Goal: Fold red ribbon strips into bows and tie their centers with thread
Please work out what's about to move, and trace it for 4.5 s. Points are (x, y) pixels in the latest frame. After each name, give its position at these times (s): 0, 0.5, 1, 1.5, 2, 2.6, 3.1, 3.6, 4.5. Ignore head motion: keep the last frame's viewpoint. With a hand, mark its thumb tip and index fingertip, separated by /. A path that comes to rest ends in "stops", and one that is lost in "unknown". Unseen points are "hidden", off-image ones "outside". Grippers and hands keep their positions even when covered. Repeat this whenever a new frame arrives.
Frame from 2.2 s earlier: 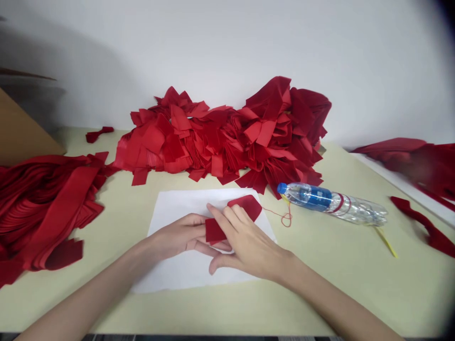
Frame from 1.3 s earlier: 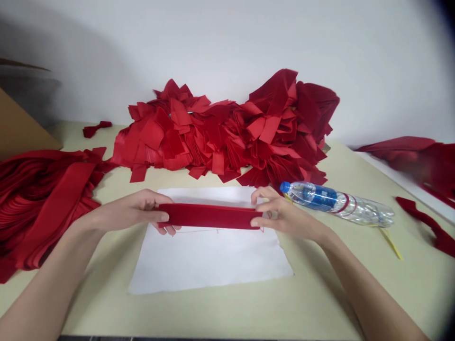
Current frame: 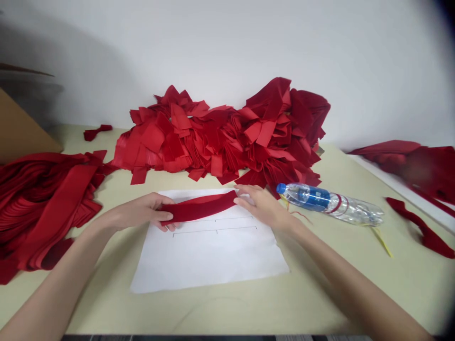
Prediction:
red ribbon strip: (199, 207) (213, 196) (217, 197) (219, 195) (219, 195) (214, 199) (219, 215) (225, 203) (231, 206)
left hand: (176, 217)/(182, 220) (179, 198)/(173, 201) (183, 199)/(180, 197) (184, 200)/(179, 196) (182, 198)/(177, 196) (178, 197)/(171, 197) (209, 220)/(196, 226) (169, 181)/(172, 196) (220, 204)/(223, 199)
right hand: (238, 198)/(235, 188) (251, 193)/(252, 189) (257, 192)/(256, 191) (258, 190)/(260, 191) (259, 190)/(261, 192) (252, 191)/(258, 195) (220, 226)/(220, 219) (282, 184)/(281, 187) (247, 196)/(245, 202)

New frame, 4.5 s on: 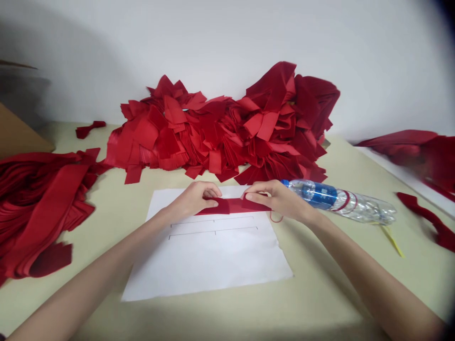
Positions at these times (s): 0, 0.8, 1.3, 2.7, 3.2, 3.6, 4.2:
left hand: (218, 203)/(221, 198) (213, 212)/(218, 205) (211, 211)/(215, 205) (215, 211)/(217, 208) (220, 212)/(215, 211) (219, 206)/(217, 209) (220, 206)/(220, 208)
right hand: (247, 195)/(245, 201) (221, 201)/(220, 198) (220, 201)/(219, 201) (221, 200)/(223, 202) (225, 215)/(225, 210) (237, 195)/(232, 195) (256, 210)/(254, 205)

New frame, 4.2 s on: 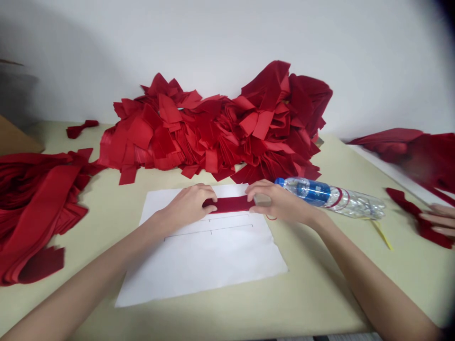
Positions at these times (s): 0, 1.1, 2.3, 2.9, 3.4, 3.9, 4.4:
red ribbon strip: (226, 205) (220, 207) (219, 209) (220, 207) (220, 208) (219, 207) (217, 207)
right hand: (252, 208)/(251, 204) (220, 203)/(220, 199) (220, 204)/(219, 201) (224, 201)/(219, 201) (223, 202)/(221, 202) (224, 202)/(219, 201) (224, 206)/(220, 199)

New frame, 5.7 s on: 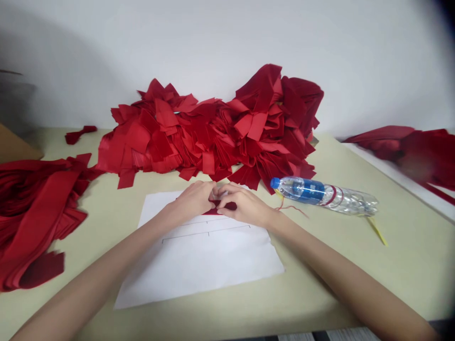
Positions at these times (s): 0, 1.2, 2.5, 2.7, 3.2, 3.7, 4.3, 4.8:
red ribbon strip: (215, 209) (213, 207) (212, 223) (213, 223) (212, 222) (211, 222) (213, 220) (208, 214)
left hand: (216, 205)/(218, 201) (213, 204)/(218, 206) (209, 233)/(210, 237) (210, 230)/(209, 238) (207, 218)/(206, 227) (209, 218)/(207, 222) (203, 229)/(206, 233) (203, 215)/(204, 223)
right hand: (221, 210)/(219, 213) (222, 202)/(219, 204) (222, 229)/(217, 232) (218, 230)/(217, 234) (219, 220)/(215, 224) (218, 218)/(216, 219) (224, 222)/(224, 225) (215, 215)/(213, 216)

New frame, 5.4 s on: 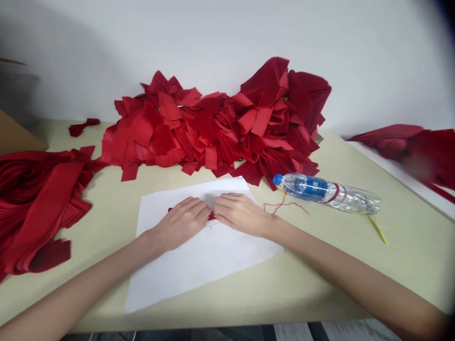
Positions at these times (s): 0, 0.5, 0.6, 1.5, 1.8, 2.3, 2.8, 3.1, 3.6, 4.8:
red ribbon strip: (212, 215) (211, 218) (211, 217) (212, 216) (212, 216) (207, 212) (204, 213) (199, 219) (212, 216) (209, 225)
left hand: (207, 215)/(204, 219) (203, 226)/(209, 227) (203, 226)/(208, 228) (207, 219)/(204, 226) (206, 217)/(204, 224) (204, 213)/(208, 218) (207, 216)/(207, 221) (207, 214)/(208, 218) (211, 216)/(214, 224) (210, 219)/(213, 226)
right hand: (217, 212)/(220, 215) (224, 222)/(220, 222) (223, 222)/(220, 222) (217, 217)/(218, 216) (216, 219)/(217, 214) (215, 212)/(216, 211) (213, 212)/(219, 216) (217, 199)/(217, 204) (220, 198)/(213, 209) (297, 203)/(292, 203)

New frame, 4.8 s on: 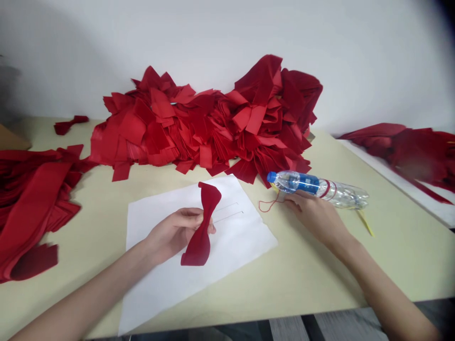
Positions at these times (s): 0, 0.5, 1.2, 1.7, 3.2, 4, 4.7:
red ribbon strip: (204, 224) (211, 238) (201, 226) (195, 220) (203, 216) (205, 210) (205, 213)
thin red thread: (270, 203) (248, 225) (231, 216) (233, 216) (257, 198) stops
left hand: (205, 218)/(207, 225) (211, 232)/(222, 235) (202, 219)/(210, 224) (197, 212)/(202, 218) (204, 210)/(206, 216) (204, 212)/(204, 214) (207, 217)/(204, 218)
right hand: (290, 200)/(286, 200) (229, 264)/(227, 275) (231, 235)/(230, 211) (239, 217)/(238, 226) (205, 212)/(205, 217) (208, 208)/(214, 214) (205, 213)/(213, 217)

